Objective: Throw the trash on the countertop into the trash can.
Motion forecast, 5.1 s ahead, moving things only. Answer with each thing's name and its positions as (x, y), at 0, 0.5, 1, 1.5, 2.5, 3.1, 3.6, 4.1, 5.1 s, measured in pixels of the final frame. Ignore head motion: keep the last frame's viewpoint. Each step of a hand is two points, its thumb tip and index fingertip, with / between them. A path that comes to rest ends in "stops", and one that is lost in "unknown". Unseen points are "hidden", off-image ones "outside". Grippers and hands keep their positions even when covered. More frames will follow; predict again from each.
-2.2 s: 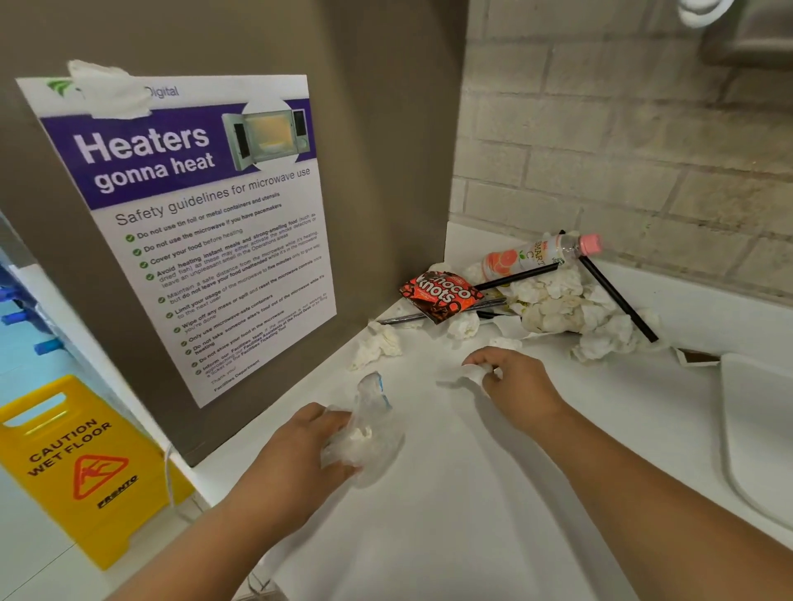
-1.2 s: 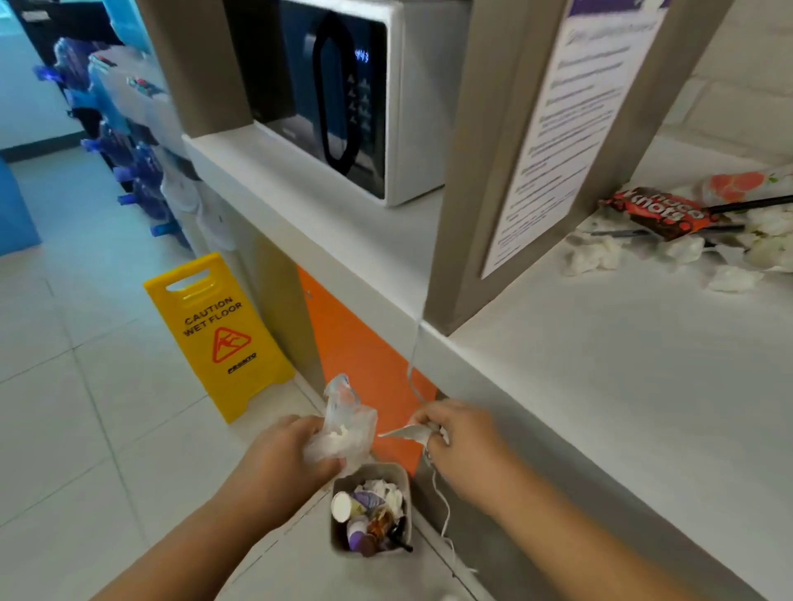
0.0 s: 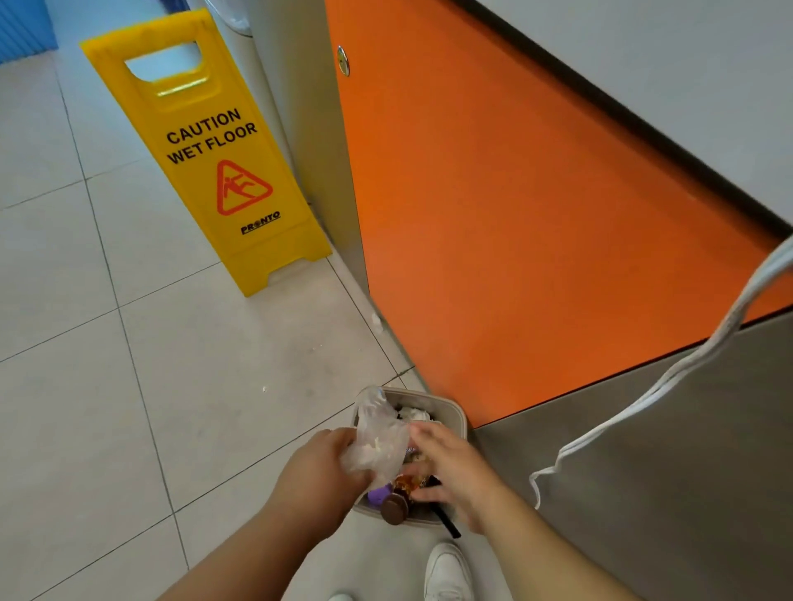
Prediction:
clear plastic bag: (378, 440) (427, 441) (419, 423) stops
left hand: (370, 467)/(363, 429) (392, 468)/(384, 411) (367, 462)/(366, 421) unknown
right hand: (409, 430)/(402, 429) (436, 446)/(437, 418) (427, 453)/(421, 428) unknown

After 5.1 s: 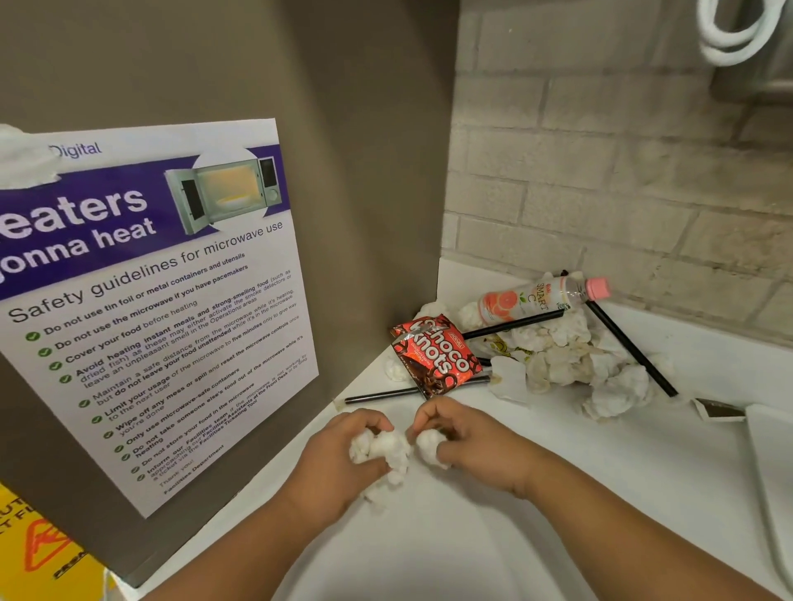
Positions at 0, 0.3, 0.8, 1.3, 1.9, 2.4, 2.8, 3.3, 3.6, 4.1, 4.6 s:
crumpled white tissue wad: (382, 456) (374, 460) (384, 470) (348, 506) outside outside outside outside outside outside outside
flat white paper piece: (508, 378) (501, 375) (505, 375) (528, 452) outside outside outside outside outside stops
black straw with paper tip: (403, 393) (403, 393) (416, 394) (418, 423) (389, 465) stops
left hand: (392, 465)/(396, 434) (380, 466)/(385, 437) (385, 478)/(390, 455) (344, 519)/(353, 497) outside outside outside outside outside outside outside
right hand: (435, 454)/(411, 435) (506, 391)/(496, 365) (520, 394)/(508, 386) (512, 442)/(503, 457) (292, 590)/outside outside outside outside outside outside outside

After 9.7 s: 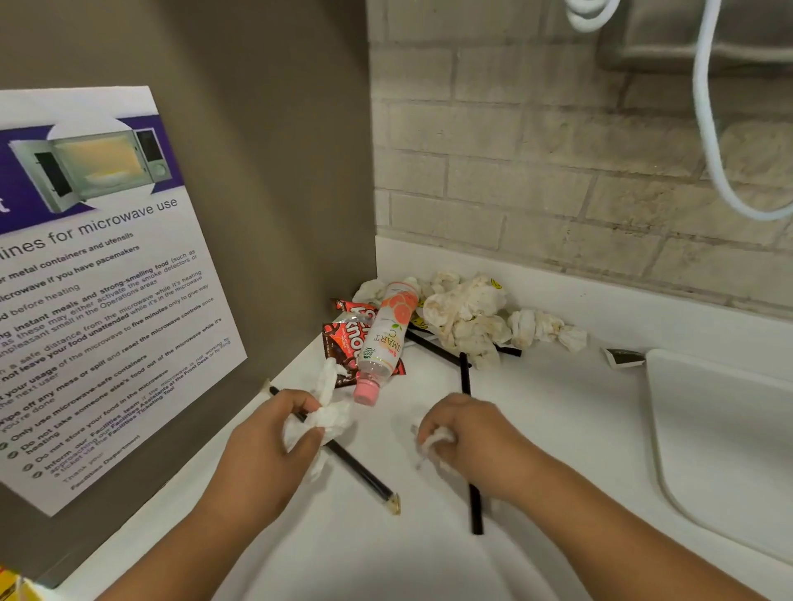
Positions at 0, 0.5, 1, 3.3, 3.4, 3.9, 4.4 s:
crumpled white napkin: (322, 419) (339, 431) (349, 441) outside outside outside outside
stained crumpled tissue: (436, 444) (459, 432) (470, 444) outside outside outside hidden
left hand: (318, 426)/(321, 415) (336, 442)/(341, 428) (342, 447)/(347, 432) outside outside outside outside
right hand: (436, 441)/(417, 440) (443, 433)/(463, 399) (487, 448)/(481, 423) outside outside outside outside

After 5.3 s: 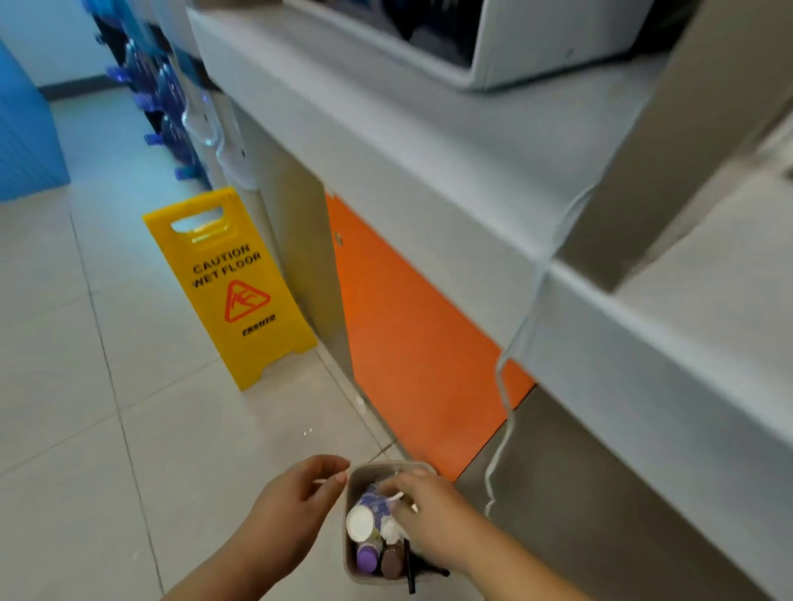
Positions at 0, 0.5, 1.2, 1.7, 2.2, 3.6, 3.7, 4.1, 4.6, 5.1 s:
black straw with paper tip: hidden outside outside outside outside outside outside outside hidden (650, 563)
plastic bottle with pink cap: hidden outside outside outside outside outside outside outside hidden (159, 468)
left hand: (347, 468)/(355, 463) (436, 460)/(454, 443) outside outside outside outside outside outside unknown
right hand: (390, 500)/(372, 487) outside/(744, 403) outside outside outside outside outside outside unknown

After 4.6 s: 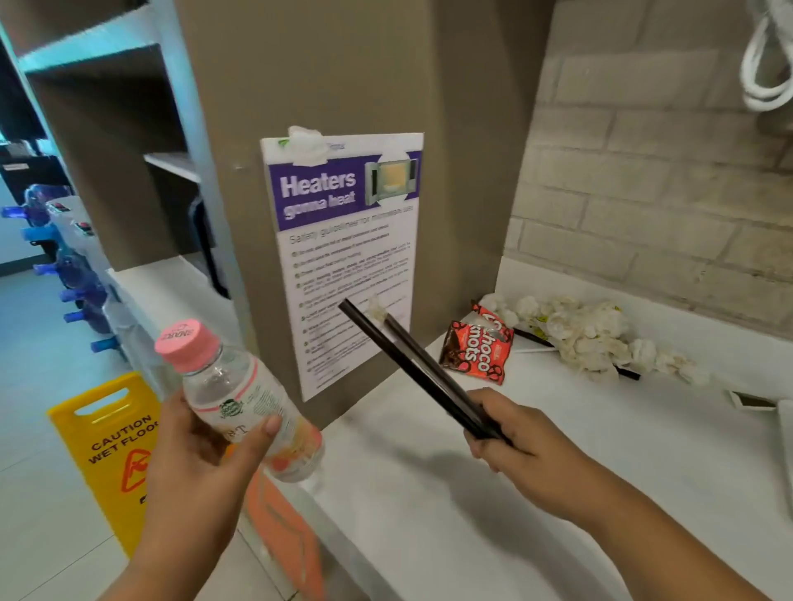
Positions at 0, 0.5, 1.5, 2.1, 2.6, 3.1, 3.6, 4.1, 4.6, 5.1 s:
black straw with paper tip: (434, 369) (190, 572) outside outside outside outside hidden hidden hidden hidden
plain black straw: (419, 372) (188, 584) outside outside outside outside hidden hidden hidden hidden
plastic bottle with pink cap: (242, 403) (21, 577) outside outside outside outside outside outside hidden hidden
left hand: (283, 421)/(239, 376) (57, 568)/(10, 505) outside outside outside outside outside outside (319, 486)/(342, 481) (429, 435)/(455, 431)
right hand: (478, 446)/(458, 430) outside outside outside outside outside outside (233, 596)/(215, 590) (431, 477)/(413, 474) (521, 400)/(512, 386)

